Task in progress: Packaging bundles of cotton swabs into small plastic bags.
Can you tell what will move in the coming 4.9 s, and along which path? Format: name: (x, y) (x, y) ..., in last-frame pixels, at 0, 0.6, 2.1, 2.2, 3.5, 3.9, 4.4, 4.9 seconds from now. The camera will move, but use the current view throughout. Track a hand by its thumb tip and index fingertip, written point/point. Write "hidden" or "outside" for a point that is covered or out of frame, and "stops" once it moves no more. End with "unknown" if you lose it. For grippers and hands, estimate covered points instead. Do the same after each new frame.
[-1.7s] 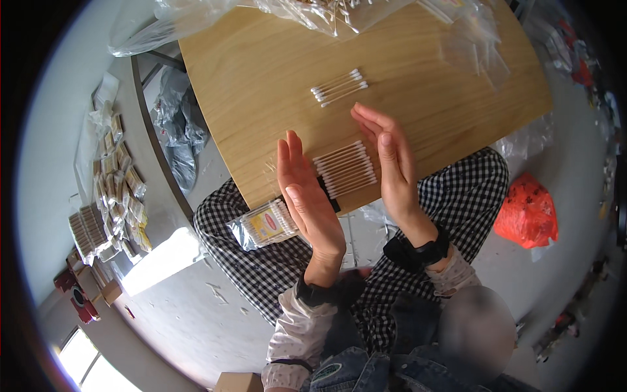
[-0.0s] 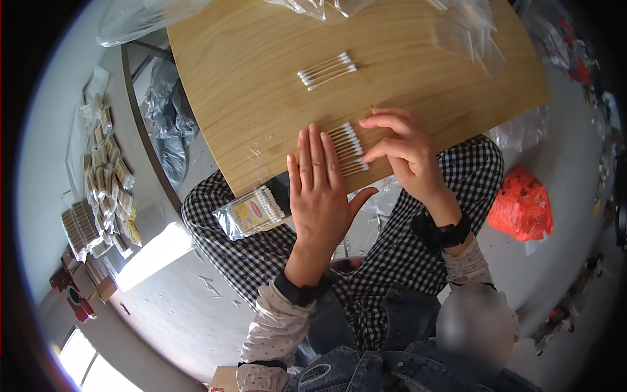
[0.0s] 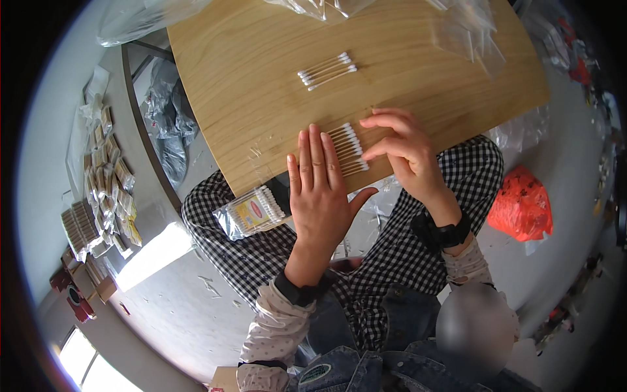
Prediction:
row of cotton swabs: (345, 151) (346, 151) (334, 162) (332, 163) (341, 159) (343, 154) (342, 150) (338, 135)
left hand: (376, 189)/(323, 135) (377, 188)/(324, 133) (324, 186)/(283, 143) (314, 187)/(278, 144) (378, 202)/(324, 154) (383, 200)/(322, 143) (382, 194)/(325, 139) (384, 190)/(333, 141)
right hand: (384, 146)/(369, 152) (384, 140)/(368, 141) (349, 117)/(347, 82) (343, 119)/(341, 81) (413, 106)/(417, 78) (407, 113)/(411, 86) (382, 155)/(376, 129) (352, 163)/(341, 148)

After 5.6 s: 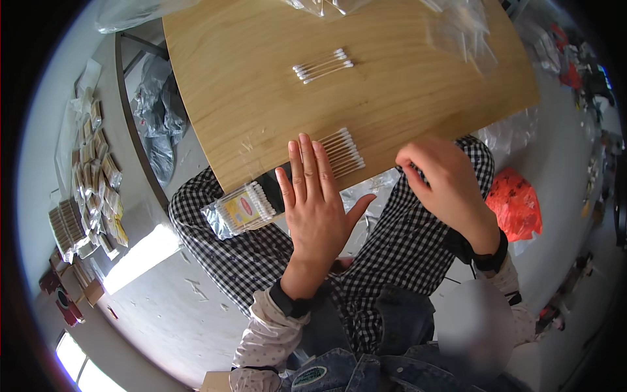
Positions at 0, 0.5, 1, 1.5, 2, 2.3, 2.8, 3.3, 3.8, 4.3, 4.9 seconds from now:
row of cotton swabs: hidden hidden hidden hidden (344, 156) (342, 155) (344, 153) (334, 156) (313, 164) (313, 160) (285, 179)
small plastic bag with yellow label: (238, 211) (238, 211) (238, 211) (238, 211) (238, 211) (238, 211) (238, 211) (238, 211) (238, 211) (238, 211) (262, 192)
right hand: (408, 167)/(406, 160) (360, 71)/(360, 71) (370, 119)/(364, 114) (371, 125)/(362, 120) (339, 128)/(338, 124) (356, 90)/(356, 84) (362, 129)/(370, 131) (397, 160)/(398, 150) (311, 128)/(305, 87) (304, 131)/(298, 90) (285, 138)/(264, 111)

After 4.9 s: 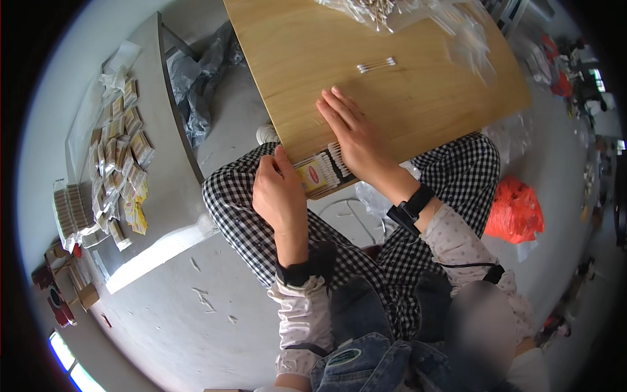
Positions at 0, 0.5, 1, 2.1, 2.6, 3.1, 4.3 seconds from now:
small group of cotton swabs: (376, 65) (376, 65) (376, 65) (376, 65) (369, 69) (386, 95) hidden
handful of cotton swabs: hidden hidden hidden hidden hidden (352, 4) (371, 98)
left hand: (280, 149)/(278, 169) (279, 151)/(291, 158) (281, 151)/(292, 165) (266, 157)/(278, 177) (252, 137)/(247, 137) (359, 14)/(351, 6) (364, 113)/(365, 90)
right hand: (337, 127)/(322, 102) (340, 141)/(315, 110) (330, 142)/(313, 110) unknown

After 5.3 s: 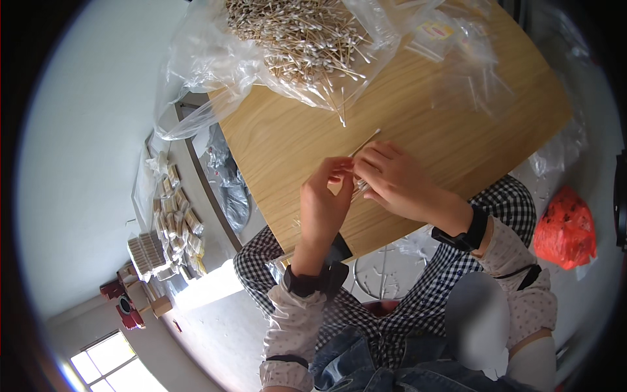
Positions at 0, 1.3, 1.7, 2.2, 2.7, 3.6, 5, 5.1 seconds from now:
handful of cotton swabs: (358, 183) (349, 184) (371, 170) (384, 177) (385, 190) (379, 185) (370, 170) (375, 183)
left hand: (354, 174)/(351, 163) (337, 172)/(337, 164) (392, 178)/(339, 152) (414, 194)/(359, 163) (413, 204)/(364, 171) (413, 202)/(359, 167) (406, 194)/(358, 156) (409, 204)/(362, 165)
right hand: (365, 188)/(364, 179) (367, 183)/(363, 180) (387, 148)/(377, 132) (396, 169)/(394, 163) (394, 143)/(395, 142) (393, 174)/(397, 172) (394, 149)/(387, 141) (395, 150)/(389, 141)

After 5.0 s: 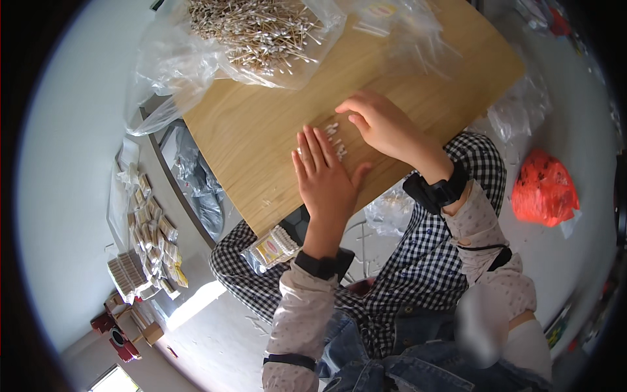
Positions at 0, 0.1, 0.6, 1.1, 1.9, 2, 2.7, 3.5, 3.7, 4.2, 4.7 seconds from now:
handful of cotton swabs: (330, 144) (337, 155) (331, 146) (325, 167) (325, 167) (325, 167) (326, 169) (323, 173) (322, 174) (328, 170) (328, 170)
left hand: (369, 162)/(316, 131) (373, 172)/(321, 139) (369, 164)/(316, 131) (271, 205)/(256, 181) (285, 173)/(271, 165) (286, 174)/(274, 168) (301, 176)/(297, 177) (294, 169)/(295, 171) (299, 170)/(294, 168) (308, 168)/(300, 161) (305, 152)/(298, 150)
right hand: (349, 119)/(341, 113) (351, 119)/(343, 112) (351, 123)/(343, 115) (339, 119)/(328, 107) (329, 152)/(329, 119) (328, 162)/(325, 123) (336, 171)/(318, 140) (322, 160)/(316, 154) (321, 157)/(315, 152) (402, 200)/(400, 196) (369, 145)/(369, 141)

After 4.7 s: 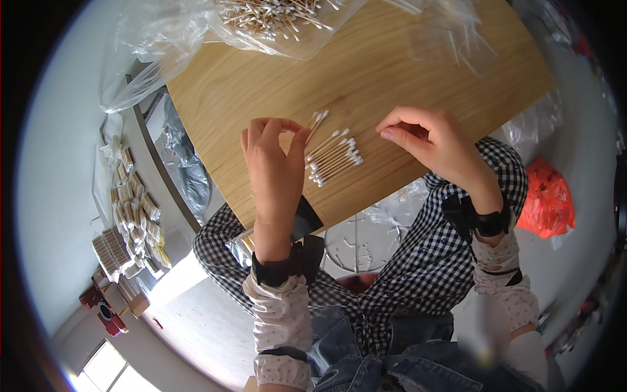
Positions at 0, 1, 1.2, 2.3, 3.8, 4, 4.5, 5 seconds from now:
left hand: (306, 133)/(298, 130) (264, 178)/(264, 138) (247, 188)/(241, 153) (383, 182)/(315, 137) (388, 185)/(313, 135) (389, 183)/(316, 135) stops
right hand: (386, 134)/(385, 130) (361, 124)/(332, 105) (380, 111)/(347, 91) (373, 157)/(374, 163) (369, 160)/(367, 157) (373, 161)/(367, 158) (371, 155)/(367, 153) (361, 148)/(362, 145)

